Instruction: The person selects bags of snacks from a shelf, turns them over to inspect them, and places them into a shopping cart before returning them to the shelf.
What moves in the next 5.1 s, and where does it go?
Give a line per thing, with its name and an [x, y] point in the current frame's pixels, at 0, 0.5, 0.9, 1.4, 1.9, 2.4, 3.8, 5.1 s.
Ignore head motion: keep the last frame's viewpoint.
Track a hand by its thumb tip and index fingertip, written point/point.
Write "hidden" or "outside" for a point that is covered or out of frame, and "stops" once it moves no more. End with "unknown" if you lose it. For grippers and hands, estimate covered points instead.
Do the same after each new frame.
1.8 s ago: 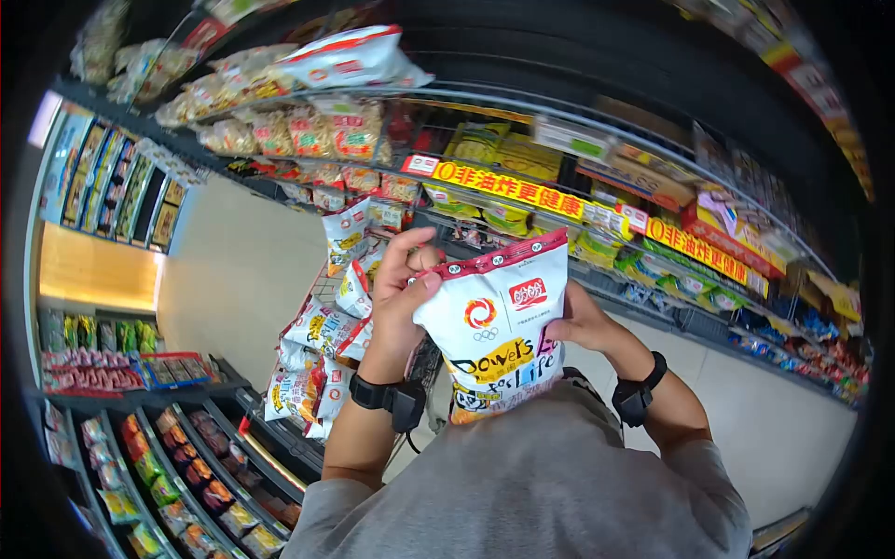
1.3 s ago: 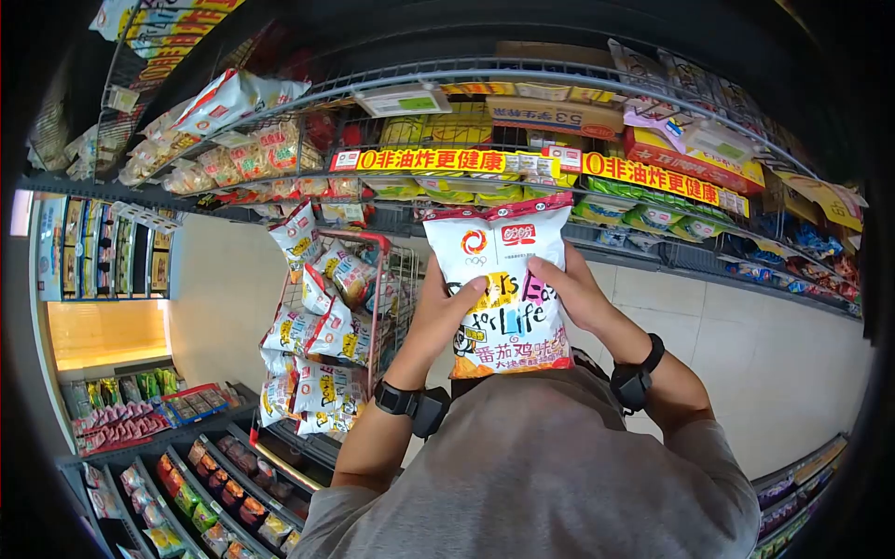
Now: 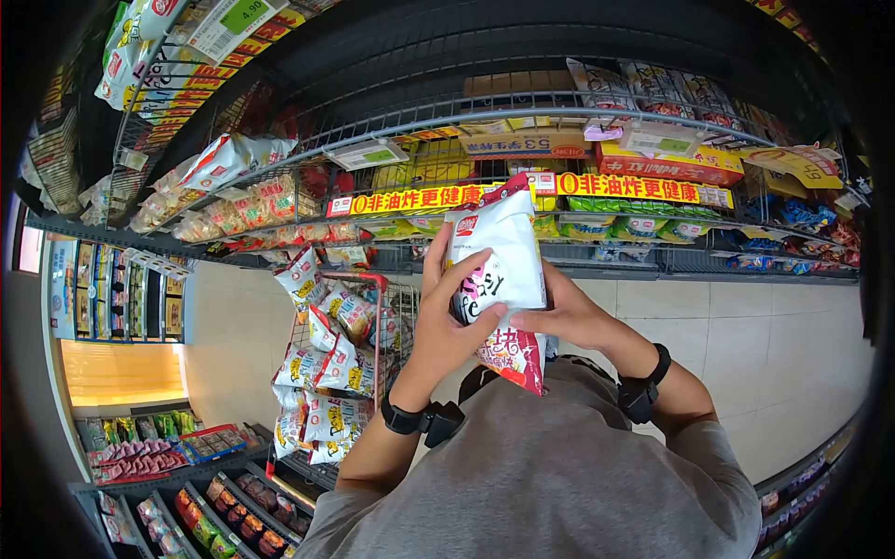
white snack bag with maroon trim: [499, 284] [494, 283] [479, 297] [504, 274] [523, 257] [525, 263] [581, 231] [631, 65]
left hand: [499, 308]/[490, 254] [489, 301]/[441, 231] [456, 316]/[444, 263] [484, 271]/[474, 238] [503, 273]/[489, 236] [512, 297]/[487, 236] [594, 258]/[566, 187] [616, 26]/[614, 19]
right hand: [511, 320]/[507, 255] [511, 321]/[512, 244] [557, 296]/[521, 233] [549, 260]/[528, 237] [551, 241]/[535, 229] [564, 265]/[547, 231] [654, 253]/[644, 189] [735, 63]/[725, 47]

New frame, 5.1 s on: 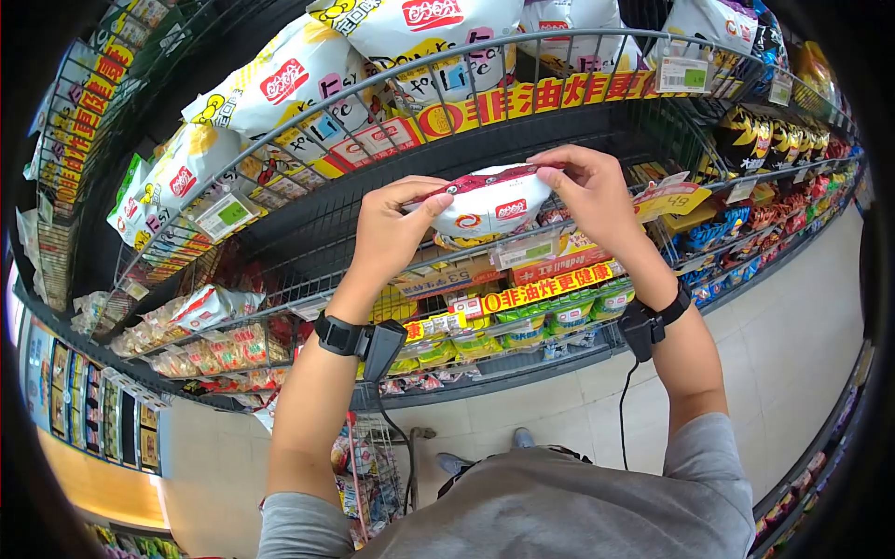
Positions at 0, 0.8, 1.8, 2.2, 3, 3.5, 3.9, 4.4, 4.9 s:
white snack bag with bright red trim: [325, 491] [325, 491] [317, 488] [270, 477] [337, 437] [442, 420] [453, 424] [436, 422] [400, 420]
left hand: [446, 198]/[449, 190] [361, 404]/[364, 400] [299, 499]/[302, 496] [241, 479]/[242, 477] [311, 437]/[306, 418] [417, 452]/[411, 420] [447, 440]/[438, 409] [428, 433]/[408, 390] [390, 426]/[339, 374]
right hand: [541, 176]/[534, 166] [430, 367]/[424, 365] [330, 457]/[330, 455] [273, 480]/[257, 445] [328, 412]/[339, 406] [432, 396]/[416, 401] [446, 391]/[426, 400] [429, 387]/[410, 397] [412, 383]/[406, 385]

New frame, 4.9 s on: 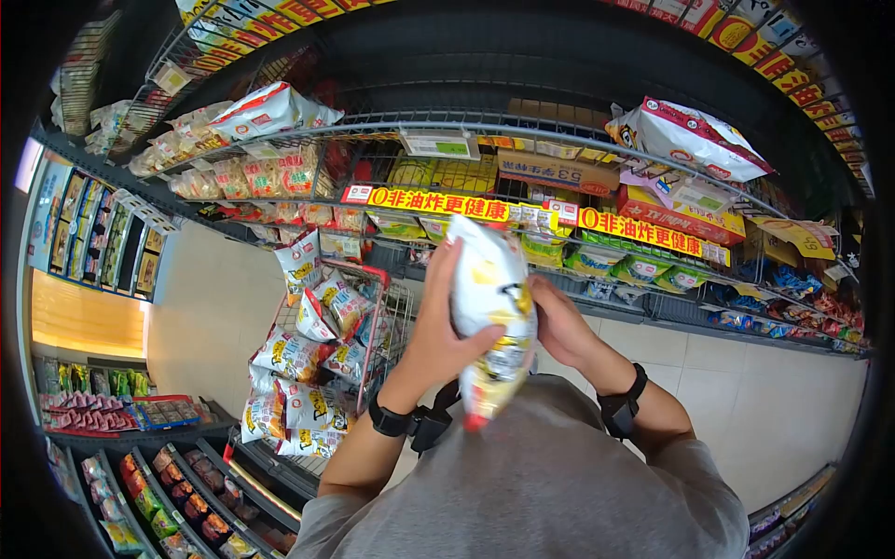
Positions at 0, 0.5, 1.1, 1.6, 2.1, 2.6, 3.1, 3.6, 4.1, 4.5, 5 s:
white snack bag with bright red trim: [492, 319] [501, 306] [496, 307] [500, 315] [484, 258] [376, 245] [292, 145] [360, 85] stops
left hand: [503, 331]/[457, 240] [483, 313]/[457, 267] [486, 317]/[478, 289] [467, 308]/[474, 293] [454, 330]/[413, 259] [344, 273]/[339, 227] [223, 209]/[182, 150] [307, 124]/[273, 87] [296, 124]/[266, 91] [282, 219]/[279, 194] [262, 370]/[263, 360]
right hand: [528, 279]/[508, 277] [537, 292]/[517, 280] [547, 308]/[554, 264] [525, 312]/[514, 290] [477, 278]/[502, 234] [381, 252]/[403, 176] [268, 181]/[241, 116] [352, 100]/[371, 53] [372, 95]/[372, 80] [244, 187]/[241, 178] [266, 327]/[264, 318]

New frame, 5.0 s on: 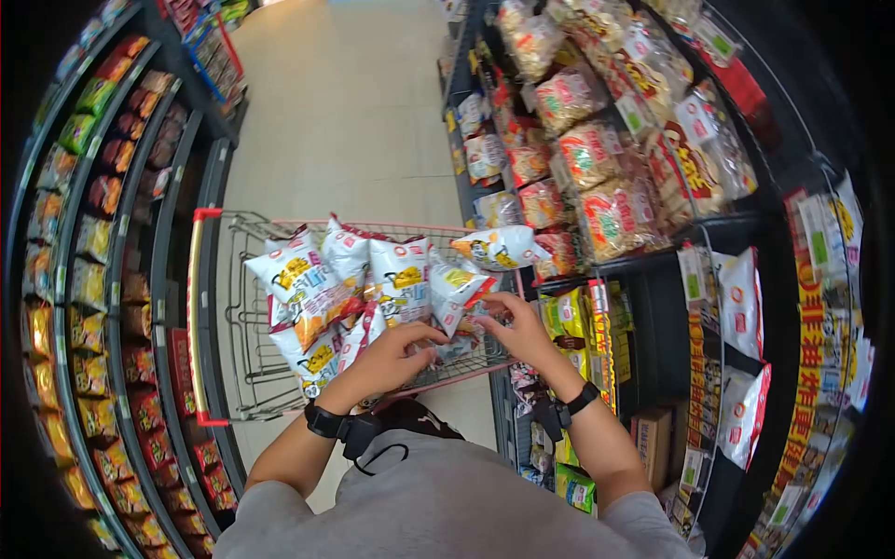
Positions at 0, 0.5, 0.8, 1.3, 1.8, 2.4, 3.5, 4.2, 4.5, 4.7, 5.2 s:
white snack bag with maroon trim: [362, 340] [370, 359] [378, 376] [463, 424] [566, 503] [571, 518] [562, 549] [581, 531] [579, 535] [578, 534] [606, 503]
left hand: [434, 354]/[443, 342] [356, 371]/[355, 346] [354, 400]/[355, 397] [479, 448]/[481, 440] [671, 507]/[668, 503] [598, 557]/[610, 533] outside outside/[610, 541] outside/[611, 548] outside/[610, 547] outside/[640, 525]
right hand: [482, 318]/[487, 301] [380, 324]/[363, 300] [399, 357]/[392, 342] [510, 482]/[520, 419] outside/[609, 537] outside/[606, 551] outside/[601, 551] outside outside outside outside

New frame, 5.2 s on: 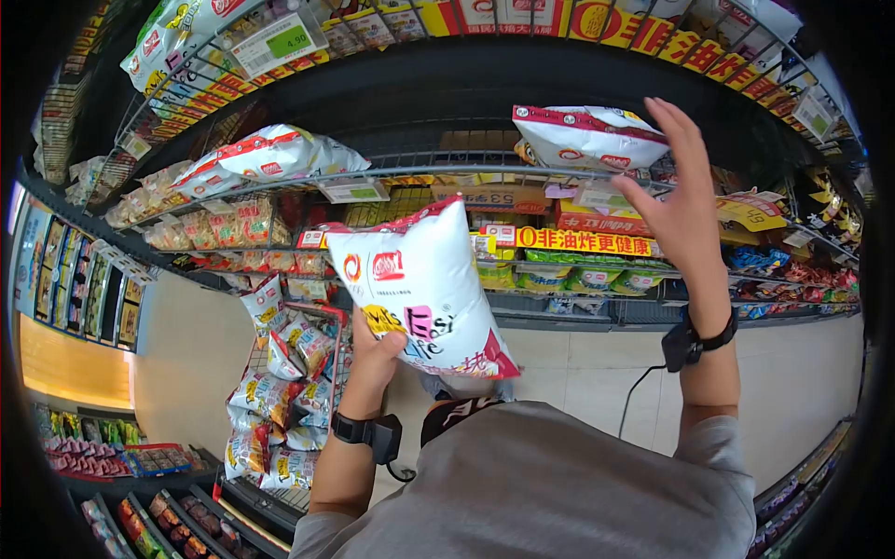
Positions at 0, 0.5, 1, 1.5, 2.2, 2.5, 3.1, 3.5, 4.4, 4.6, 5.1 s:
white snack bag with maroon trim: [587, 140] [609, 123] [661, 224] [597, 159] [595, 190] [591, 152] [557, 23] [553, 66] [626, 131] [607, 113] [587, 69]
white snack bag with maroon trim: [417, 293] [447, 305] [546, 389] [508, 343] [479, 348] [495, 302] [553, 160] [541, 197] [548, 221] [544, 197] [563, 128]
left hand: [393, 332]/[384, 277] [443, 375]/[413, 311] [491, 391]/[481, 352] [491, 387]/[462, 304] [452, 404]/[451, 343] [500, 393]/[463, 303] [552, 252]/[493, 136] [536, 191]/[491, 124] [500, 201]/[497, 182] [510, 201]/[500, 142] [534, 162]/[527, 105]
right hand: [626, 178]/[651, 109] [710, 132]/[712, 113] [718, 191]/[718, 168] [717, 152]/[720, 141] [668, 82]/[674, 72] [675, 61]/[668, 39] [674, 2]/outside [680, 98]/[677, 73] [670, 162]/[678, 113] [651, 134]/[651, 100] [633, 77]/[624, 69]

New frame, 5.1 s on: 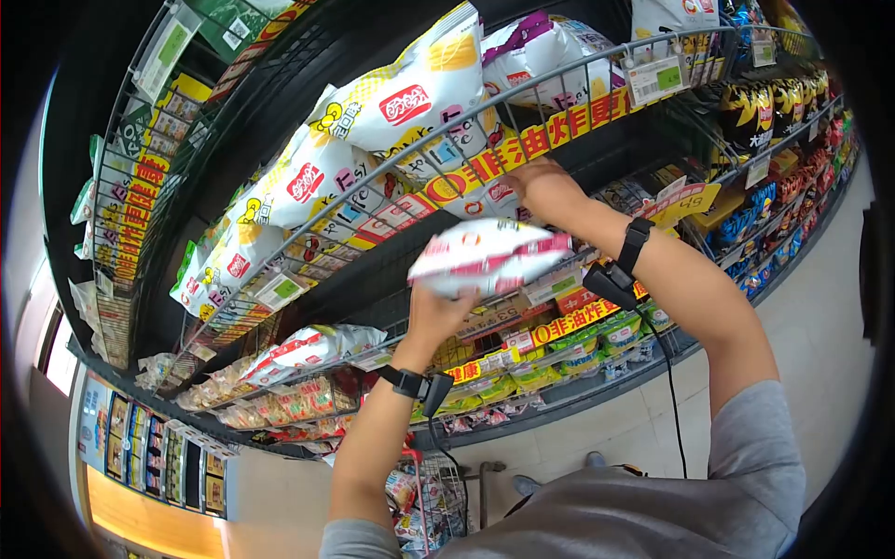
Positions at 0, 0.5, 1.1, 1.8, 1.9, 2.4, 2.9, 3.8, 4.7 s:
white snack bag with maroon trim: [489, 257] [485, 250] [470, 246] [498, 245] [498, 244] [499, 248] [499, 248] [495, 255] [449, 273]
left hand: [480, 294]/[456, 256] [479, 272]/[467, 248] [459, 261]/[445, 244] [484, 280]/[470, 239] [476, 275]/[464, 233] [437, 215]/[435, 213] [419, 241]/[424, 231] [418, 314]/[418, 296] [368, 490]/[372, 484]
right hand: [514, 187]/[507, 182] [508, 180]/[504, 172] [502, 169]/[503, 158] [507, 197]/[500, 184] [506, 196]/[500, 183] [519, 187]/[523, 179] [526, 191]/[530, 189] [518, 225]/[517, 207] [449, 252]/[438, 224]

